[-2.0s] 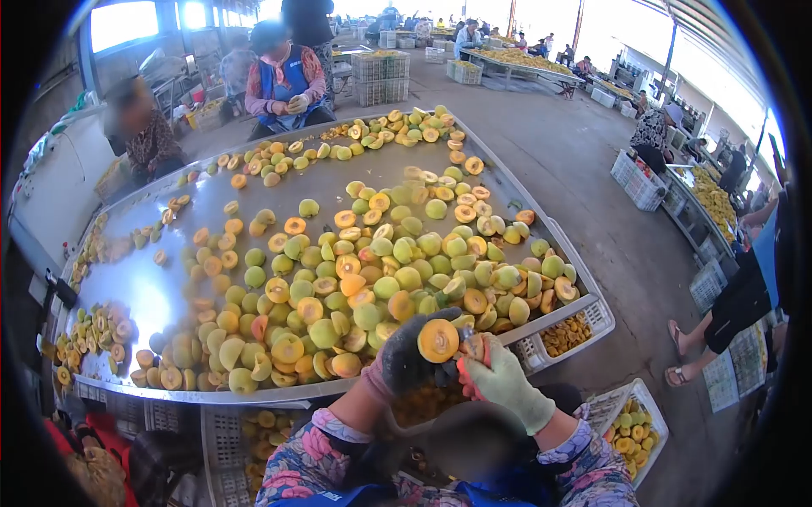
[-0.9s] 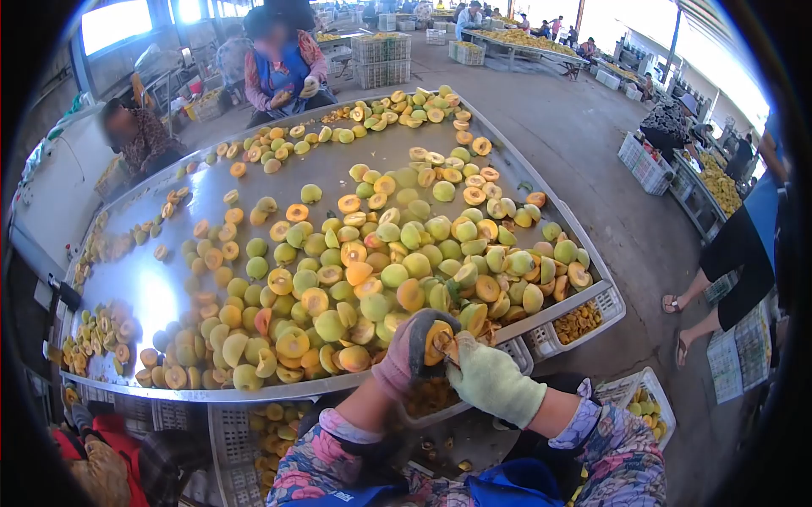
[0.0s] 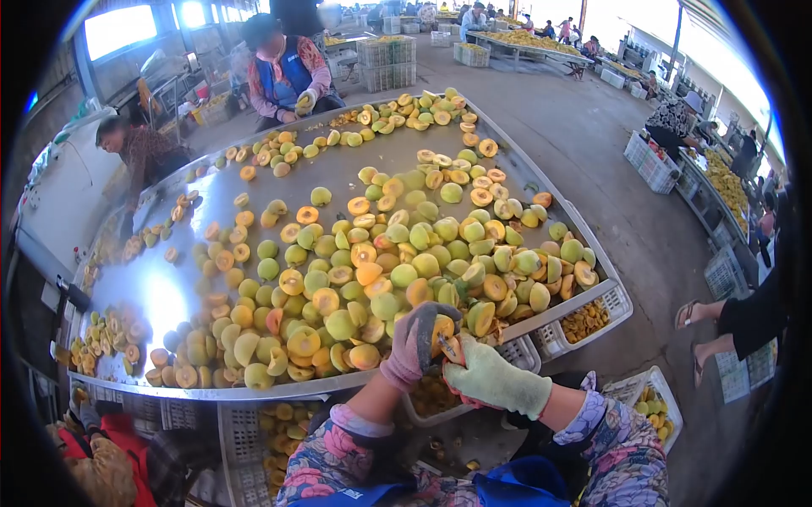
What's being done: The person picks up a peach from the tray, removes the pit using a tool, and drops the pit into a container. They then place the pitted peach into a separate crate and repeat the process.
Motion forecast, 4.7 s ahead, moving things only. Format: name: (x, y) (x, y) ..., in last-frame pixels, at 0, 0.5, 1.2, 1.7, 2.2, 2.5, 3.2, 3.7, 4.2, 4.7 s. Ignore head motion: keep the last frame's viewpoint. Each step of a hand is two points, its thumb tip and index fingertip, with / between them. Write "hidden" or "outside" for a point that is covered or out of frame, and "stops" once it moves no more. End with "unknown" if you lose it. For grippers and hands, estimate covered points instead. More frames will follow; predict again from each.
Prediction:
pitting knife: (452, 349) (452, 351) (459, 353) (454, 352) (453, 355) (459, 356) (466, 361) (460, 353) (485, 371) (508, 357)
peach half: (441, 333) (444, 336) (444, 342) (445, 341) (451, 339) (454, 342) (464, 343) (456, 336) (451, 347) hidden
left hand: (458, 341)/(450, 315) (457, 349)/(456, 325) (448, 318)/(460, 318) (460, 359)/(459, 321) (456, 330)/(458, 320) (458, 327)/(464, 328) (457, 320)/(465, 323) (461, 312)/(466, 308) (467, 355)/(470, 332) (332, 402)/(326, 388)
right hand: (446, 368)/(449, 361) (446, 370)/(453, 355) (457, 368)/(466, 349) (450, 376)/(457, 381) (450, 374)/(456, 371) (462, 379)/(465, 366) (463, 377)/(469, 370) (453, 368)/(465, 352) (484, 381)/(496, 370) (509, 372)/(515, 354)

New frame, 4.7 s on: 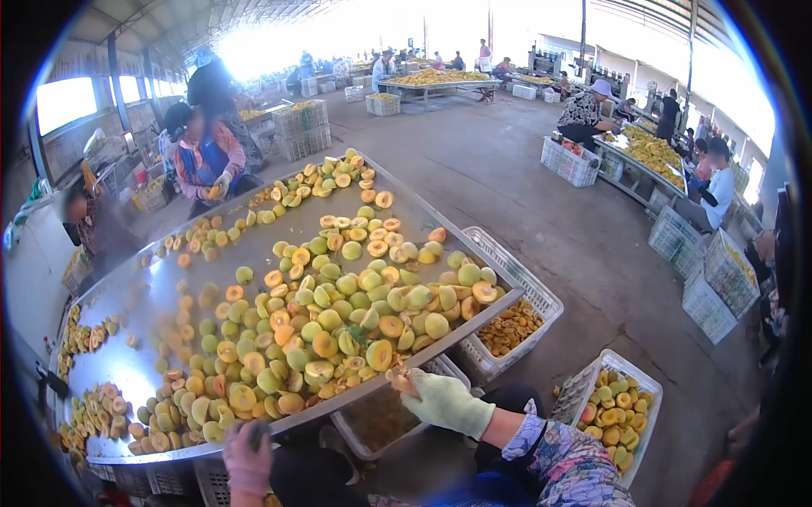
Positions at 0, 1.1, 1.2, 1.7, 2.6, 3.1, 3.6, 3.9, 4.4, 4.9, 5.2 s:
pitting knife: (402, 383) (399, 244) (400, 247) (397, 223) (369, 226) (348, 267) (357, 354) (354, 343) (353, 357) (347, 369) (345, 373)
peach half: hidden hidden hidden hidden hidden (343, 274) (320, 343) (333, 342) (330, 352) (335, 363) (329, 365)
left hand: (267, 441)/(259, 429) (379, 382)/(376, 360) (380, 382)/(377, 362) (374, 381)/(371, 361) (376, 395)/(381, 377) (333, 344)/(324, 321) (338, 349)/(324, 325) (340, 347)/(341, 324) (326, 352)/(333, 334) (354, 371)/(336, 344) (355, 371)/(324, 329)
right hand: (405, 395)/(410, 379) (397, 254)/(403, 245) (401, 260)/(404, 255) (397, 235)/(399, 231) (367, 238)/(371, 230) (349, 292)/(353, 274) (357, 368)/(358, 356) (344, 354)/(349, 356) (355, 370)/(362, 358) (356, 383)/(359, 369) (345, 394)/(350, 391)

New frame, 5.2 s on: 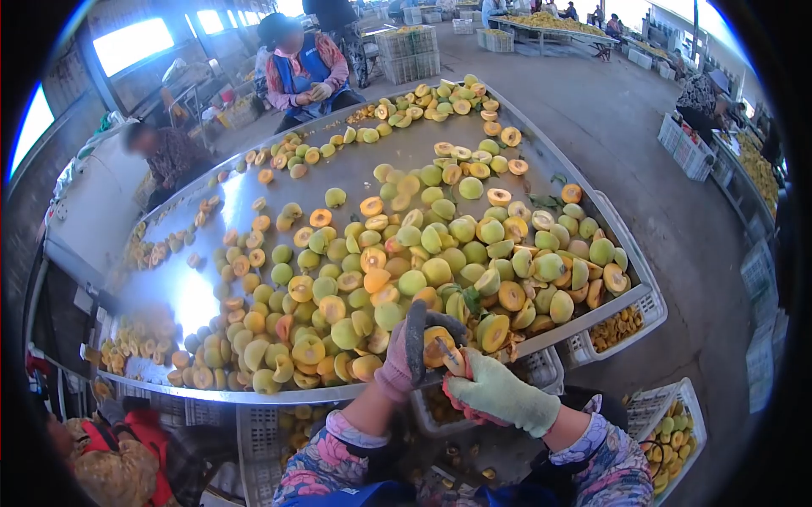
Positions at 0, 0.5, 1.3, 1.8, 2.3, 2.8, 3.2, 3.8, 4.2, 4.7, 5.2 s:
pitting knife: (452, 357) (452, 368) (450, 372) (499, 395) (522, 389) (510, 179) (463, 178) (460, 212) (467, 337) (464, 327) (443, 354)
peach half: (471, 188) (471, 188) (471, 188) (471, 188) (471, 188) (471, 188) (464, 191) (453, 229) (438, 343) (432, 340) (426, 350)
left hand: (466, 358)/(442, 299) (464, 361)/(455, 322) (460, 351)/(456, 316) (422, 312)/(453, 328) (483, 418)/(479, 390) (495, 400)/(508, 391) (483, 400)/(496, 393) (419, 329)/(450, 310) (419, 326)/(443, 313) (405, 310)/(453, 318) (442, 357)/(438, 325)
right hand: (447, 387)/(451, 380) (448, 394)/(453, 390) (452, 401)/(447, 404) (514, 413)/(519, 392) (537, 398)/(544, 391) (511, 196)/(519, 184) (462, 197)/(469, 176) (453, 245)/(450, 214) (447, 361)/(462, 320) (450, 347)/(456, 341) (448, 375)/(457, 355)

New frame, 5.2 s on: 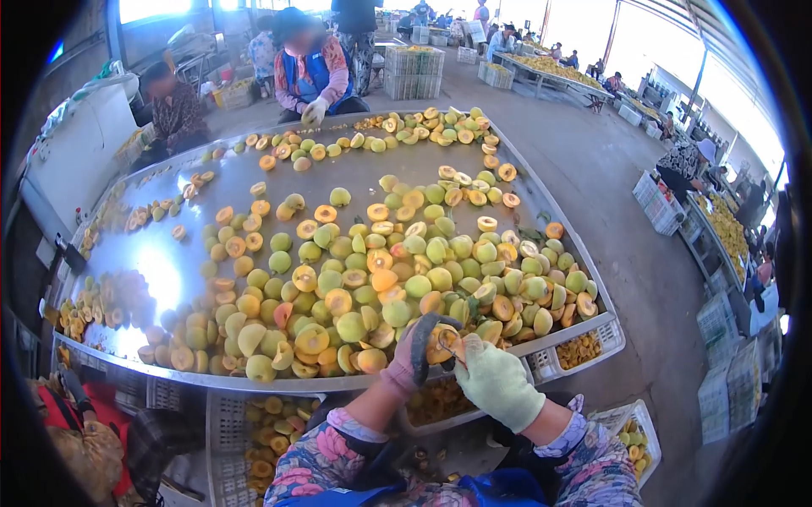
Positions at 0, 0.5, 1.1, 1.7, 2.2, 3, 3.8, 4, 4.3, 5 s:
pitting knife: (457, 347) (446, 359) (440, 358) (439, 363) (440, 363) (439, 376) (450, 370) (457, 396) (489, 390) (518, 343)
peach half: (440, 343) (434, 348) (432, 347) (429, 351) (427, 353) (439, 359) (438, 358) (431, 355) (443, 370) hidden
left hand: (457, 349)/(454, 322) (453, 359)/(437, 314) (453, 351)/(441, 323) (450, 366)/(437, 334) (443, 353)/(440, 321) (439, 315)/(451, 345) (445, 334)/(451, 332) (421, 317)/(441, 332) (454, 335)/(465, 353) (308, 416)/(296, 402)
right hand: (460, 365)/(469, 348) (440, 380)/(448, 368) (440, 375)/(448, 357) (442, 378)/(450, 361) (442, 377)/(449, 369) (431, 396)/(439, 397) (455, 383)/(464, 372) (464, 400)/(470, 393) (494, 396)/(502, 389) (516, 356)/(526, 345)

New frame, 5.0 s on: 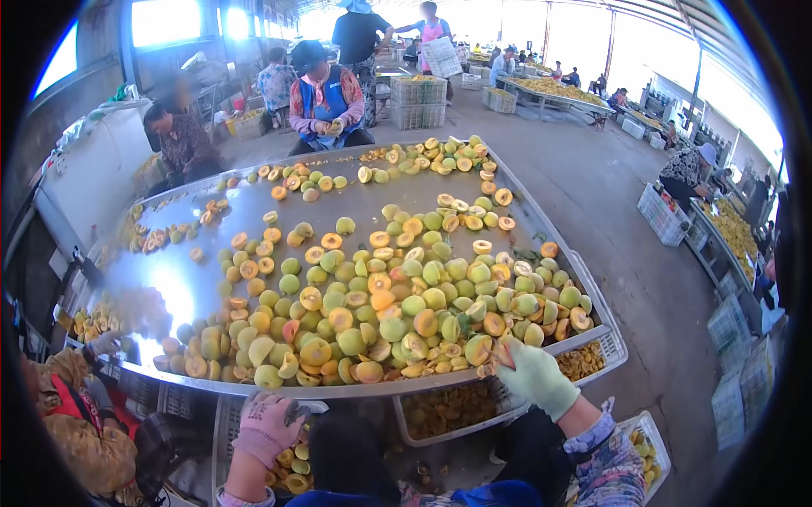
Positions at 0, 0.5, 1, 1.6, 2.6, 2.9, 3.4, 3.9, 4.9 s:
pitting knife: (502, 354) (470, 258) (461, 253) (464, 342) (434, 355) (430, 356) (425, 356) (419, 362) (456, 402)
peach half: hidden hidden (452, 262) (434, 330) (422, 345) (421, 344) (420, 344) (417, 338) (426, 346)
left hand: (307, 417)/(297, 404) (475, 354)/(477, 340) (430, 309)/(447, 311) (424, 326)/(443, 311) (420, 321)/(439, 332) (440, 344)/(438, 331) (437, 352)/(418, 298) (416, 323)/(434, 329) (429, 328)/(436, 323)
right hand: (500, 366)/(510, 355) (469, 270)/(476, 270) (457, 276)/(465, 265) (460, 353)/(468, 342) (427, 375)/(434, 368) (427, 371)/(436, 361) (418, 375)/(428, 375) (410, 377)/(417, 387) (451, 419)/(453, 417)

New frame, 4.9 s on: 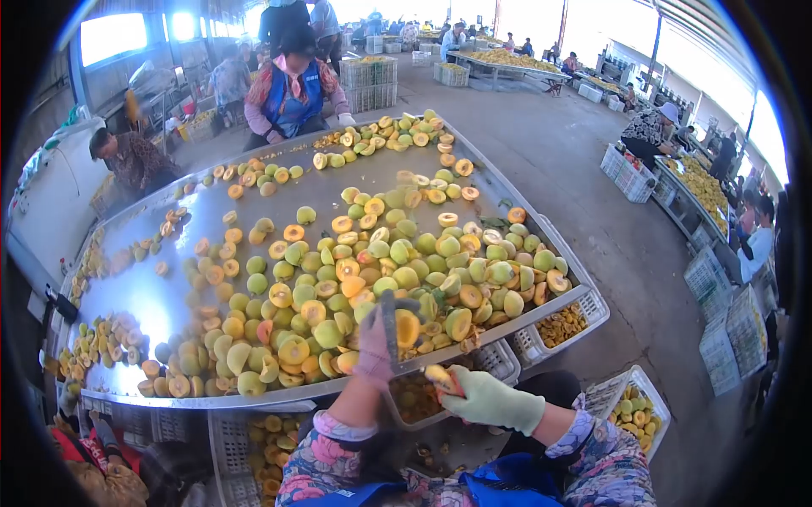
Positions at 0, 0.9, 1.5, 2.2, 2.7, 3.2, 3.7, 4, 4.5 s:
pitting knife: (445, 382) (476, 379) (466, 360) (477, 224) (469, 218) (453, 320) (454, 334) (443, 339) (433, 354)
peach half: hidden hidden hidden hidden (468, 242) (433, 334) (428, 328) (430, 333) (421, 343)
left hand: (405, 310)/(411, 303) (459, 376)/(458, 359) (454, 355)/(452, 350) (438, 336)/(441, 321) (440, 339)/(445, 324) (434, 335)/(443, 306) (416, 305)/(440, 309) (426, 314)/(439, 315) (437, 336)/(428, 326)
right hand: (443, 400)/(445, 398) (477, 392)/(485, 380) (472, 371)/(478, 356) (477, 234)/(480, 237) (470, 237)/(475, 229) (438, 337)/(446, 330) (453, 347)/(460, 335) (446, 350)/(452, 337) (435, 364)/(441, 353)

